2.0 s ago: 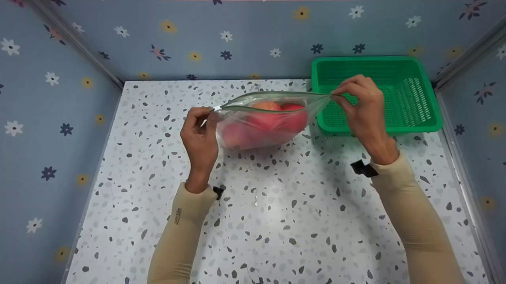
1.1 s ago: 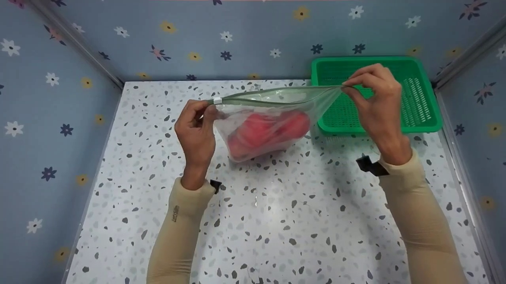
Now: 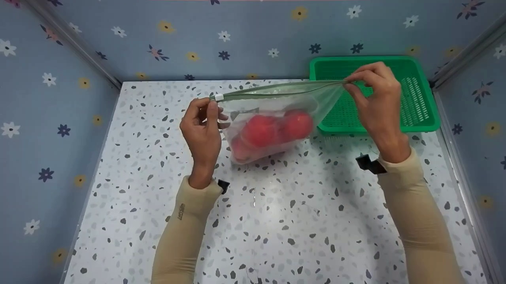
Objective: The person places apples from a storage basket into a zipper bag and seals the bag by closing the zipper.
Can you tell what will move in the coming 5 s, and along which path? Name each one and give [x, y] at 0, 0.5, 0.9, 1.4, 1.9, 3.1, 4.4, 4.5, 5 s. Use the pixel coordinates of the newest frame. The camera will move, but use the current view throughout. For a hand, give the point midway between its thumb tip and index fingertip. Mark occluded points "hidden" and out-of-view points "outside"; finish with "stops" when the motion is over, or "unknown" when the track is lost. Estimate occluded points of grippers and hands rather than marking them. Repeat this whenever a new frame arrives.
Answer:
right hand: [340, 79] [339, 79] [305, 91] [222, 95] [218, 92] [248, 90] [290, 86] [294, 86] [307, 86]

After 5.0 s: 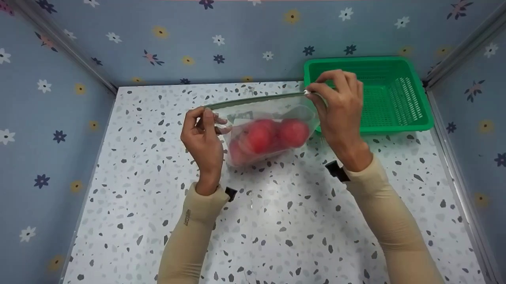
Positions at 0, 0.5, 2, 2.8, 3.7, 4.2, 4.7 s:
clear zipper bag of apples: [266, 129] [265, 130] [268, 147] [264, 169] [262, 189] stops
left hand: [206, 108] [205, 107] [211, 124] [227, 163] [224, 165] [218, 146] [220, 145]
right hand: [300, 87] [312, 88] [337, 121] [314, 185] [299, 185] [287, 146] [288, 144]

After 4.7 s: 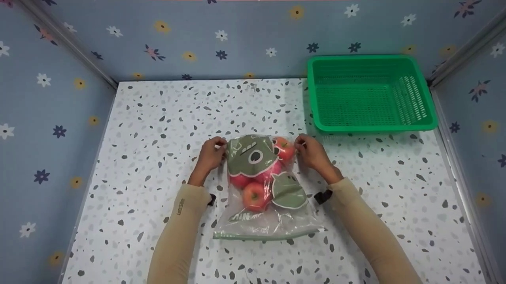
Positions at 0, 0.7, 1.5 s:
clear zipper bag of apples: [263, 186] [260, 162] [261, 157]
left hand: [221, 142] [220, 115] [224, 108]
right hand: [291, 142] [293, 114] [292, 106]

